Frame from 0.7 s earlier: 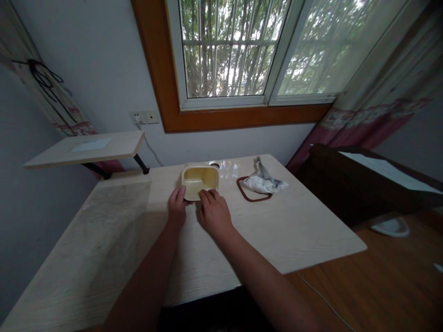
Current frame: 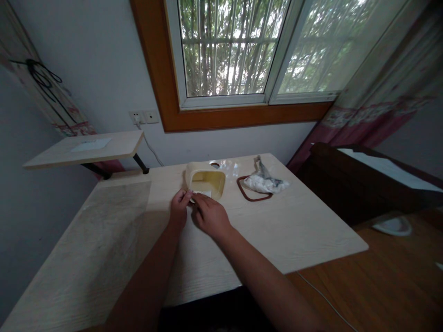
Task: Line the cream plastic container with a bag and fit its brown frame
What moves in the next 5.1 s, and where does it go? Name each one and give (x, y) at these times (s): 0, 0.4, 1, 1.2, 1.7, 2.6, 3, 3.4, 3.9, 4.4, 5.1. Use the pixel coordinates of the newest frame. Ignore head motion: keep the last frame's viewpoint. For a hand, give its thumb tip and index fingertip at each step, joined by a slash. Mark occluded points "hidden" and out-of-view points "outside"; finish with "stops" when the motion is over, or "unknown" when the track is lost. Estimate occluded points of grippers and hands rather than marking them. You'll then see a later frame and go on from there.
left hand: (191, 191)/(188, 200) (188, 190)/(187, 198) (184, 189)/(184, 195) (184, 189)/(182, 194) (185, 189)/(182, 192) (188, 191)/(183, 192) (188, 191)/(183, 192) (187, 190)/(185, 195) stops
right hand: (198, 211)/(191, 195) (200, 208)/(195, 195) (202, 204)/(196, 196) (202, 203)/(197, 197) (204, 202)/(197, 196) (200, 198)/(199, 197) (192, 191)/(194, 187) (194, 185)/(198, 182) (199, 184)/(202, 182) (196, 187)/(198, 182) (194, 191)/(195, 188)

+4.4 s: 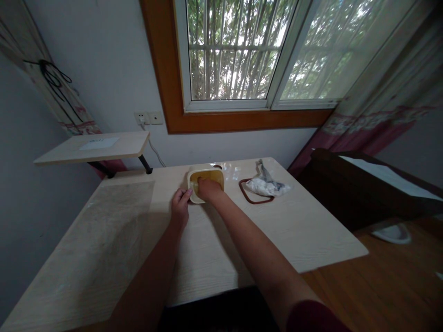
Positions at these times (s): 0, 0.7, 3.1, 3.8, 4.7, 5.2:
left hand: (191, 191)/(188, 197) (192, 191)/(189, 198) (188, 188)/(192, 188) (191, 189)/(193, 191) (190, 190)/(193, 192) unknown
right hand: (198, 188)/(200, 183) (196, 192)/(197, 189) (198, 185)/(200, 181) (198, 193)/(202, 192) (195, 194)/(195, 189) (198, 208)/(197, 200)

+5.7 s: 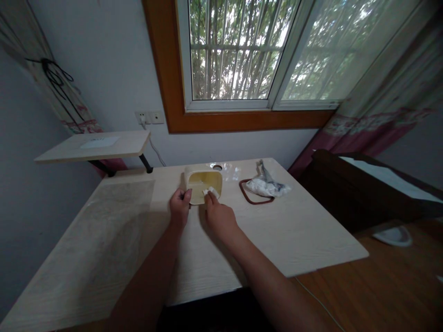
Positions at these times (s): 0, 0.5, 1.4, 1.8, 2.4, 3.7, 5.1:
small white wipe: (211, 192) (202, 192) (204, 195) (212, 191) (202, 197) (204, 194) (192, 199)
right hand: (210, 209)/(206, 196) (202, 210)/(197, 193) (211, 201)/(208, 198) (222, 192)/(219, 191) (206, 205)/(205, 195) (209, 209)/(206, 194) (200, 214)/(194, 197)

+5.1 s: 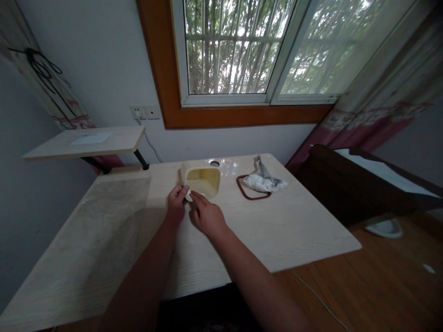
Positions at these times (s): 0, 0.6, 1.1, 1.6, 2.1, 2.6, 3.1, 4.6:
small white wipe: (189, 196) (190, 195) (189, 196) (198, 192) (189, 195) (198, 191) (191, 193) (195, 194)
right hand: (197, 211)/(191, 193) (198, 211)/(192, 193) (196, 212)/(192, 193) (204, 206)/(200, 192) (197, 210)/(191, 194) (200, 208)/(199, 192) (196, 209)/(193, 193) (198, 202)/(196, 193)

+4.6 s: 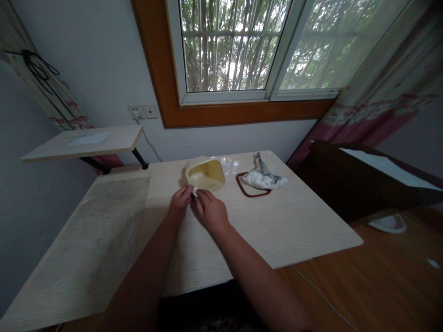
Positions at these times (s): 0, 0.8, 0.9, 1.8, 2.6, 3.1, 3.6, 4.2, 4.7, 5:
left hand: (192, 187)/(192, 193) (189, 186)/(190, 190) (188, 186)/(190, 189) (187, 186)/(189, 188) stops
right hand: (198, 200)/(196, 191) (191, 192)/(194, 191) (191, 192)/(193, 190) (195, 199)/(196, 198) (195, 186)/(196, 187) (192, 185)/(194, 184) (193, 186)/(194, 183) (196, 199)/(194, 194) (199, 202)/(195, 199) (200, 204)/(195, 200)

